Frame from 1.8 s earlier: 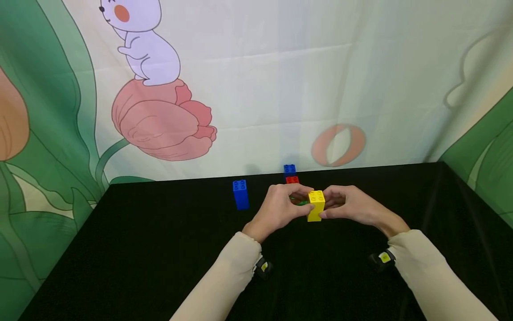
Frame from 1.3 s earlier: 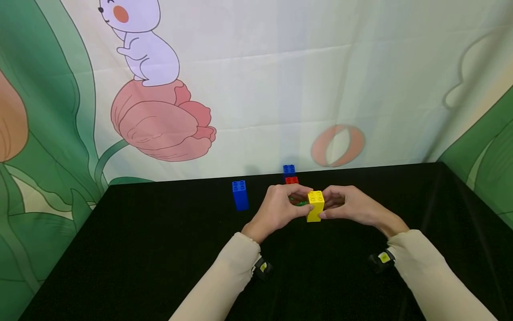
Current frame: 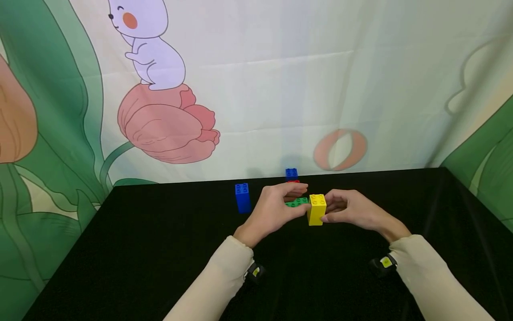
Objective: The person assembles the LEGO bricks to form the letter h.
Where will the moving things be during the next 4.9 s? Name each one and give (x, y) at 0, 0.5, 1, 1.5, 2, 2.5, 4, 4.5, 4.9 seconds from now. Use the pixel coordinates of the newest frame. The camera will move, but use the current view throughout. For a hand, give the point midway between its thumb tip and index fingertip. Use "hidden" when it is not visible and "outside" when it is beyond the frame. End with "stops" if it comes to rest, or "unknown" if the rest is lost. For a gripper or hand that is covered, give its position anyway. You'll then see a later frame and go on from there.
left hand: (305, 194) (292, 188) (286, 185) (280, 181) (262, 173) (245, 171) (239, 194) stops

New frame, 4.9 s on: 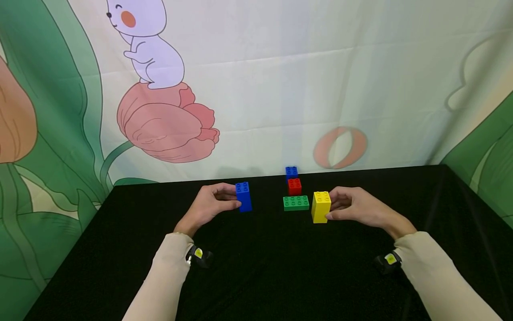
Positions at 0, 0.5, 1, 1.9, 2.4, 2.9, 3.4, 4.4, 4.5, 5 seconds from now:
tall blue brick stack: (244, 196) (244, 197) (245, 196) (253, 194) (261, 196) (270, 200) (278, 203) (289, 203) (290, 203) (295, 205)
left hand: (240, 195) (240, 194) (242, 194) (249, 191) (257, 193) (265, 196) (272, 198) (282, 199) (283, 200) (288, 201)

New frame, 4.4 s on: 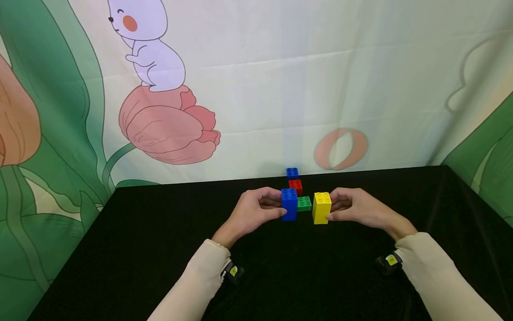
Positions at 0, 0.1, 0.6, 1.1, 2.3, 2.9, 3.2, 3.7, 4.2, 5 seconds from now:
tall blue brick stack: (289, 204) (291, 205) (296, 207) (300, 209) stops
left hand: (282, 200) (284, 201) (288, 202) (292, 204) (294, 205) (294, 205) (294, 204) (288, 201) (283, 195) (286, 196)

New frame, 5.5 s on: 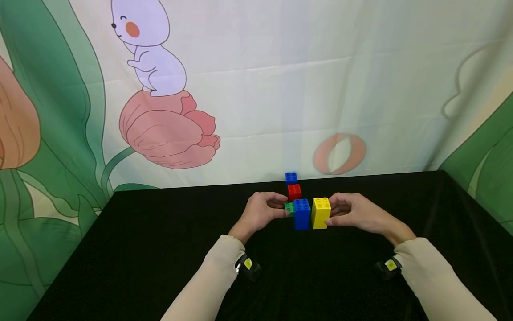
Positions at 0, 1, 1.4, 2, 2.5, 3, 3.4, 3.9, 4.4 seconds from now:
long green brick: (290, 210) (290, 206) (293, 197) (298, 189) (306, 194) (309, 198) stops
left hand: (285, 203) (284, 202) (281, 195) (285, 188) (293, 193) (295, 196) stops

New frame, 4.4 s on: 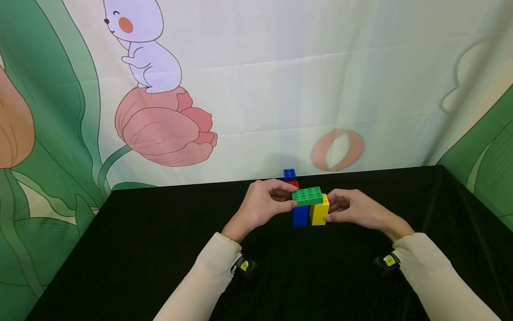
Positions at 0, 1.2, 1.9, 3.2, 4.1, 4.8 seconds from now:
right hand: (319, 207) (321, 208) (321, 194) (315, 190) stops

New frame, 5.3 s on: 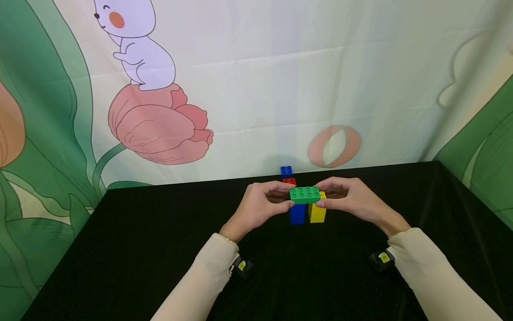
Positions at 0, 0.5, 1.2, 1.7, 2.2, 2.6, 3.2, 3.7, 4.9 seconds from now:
left hand: (291, 194) (291, 193) (283, 182) (282, 180) (283, 179) (284, 180) (284, 184) (284, 184) (282, 178)

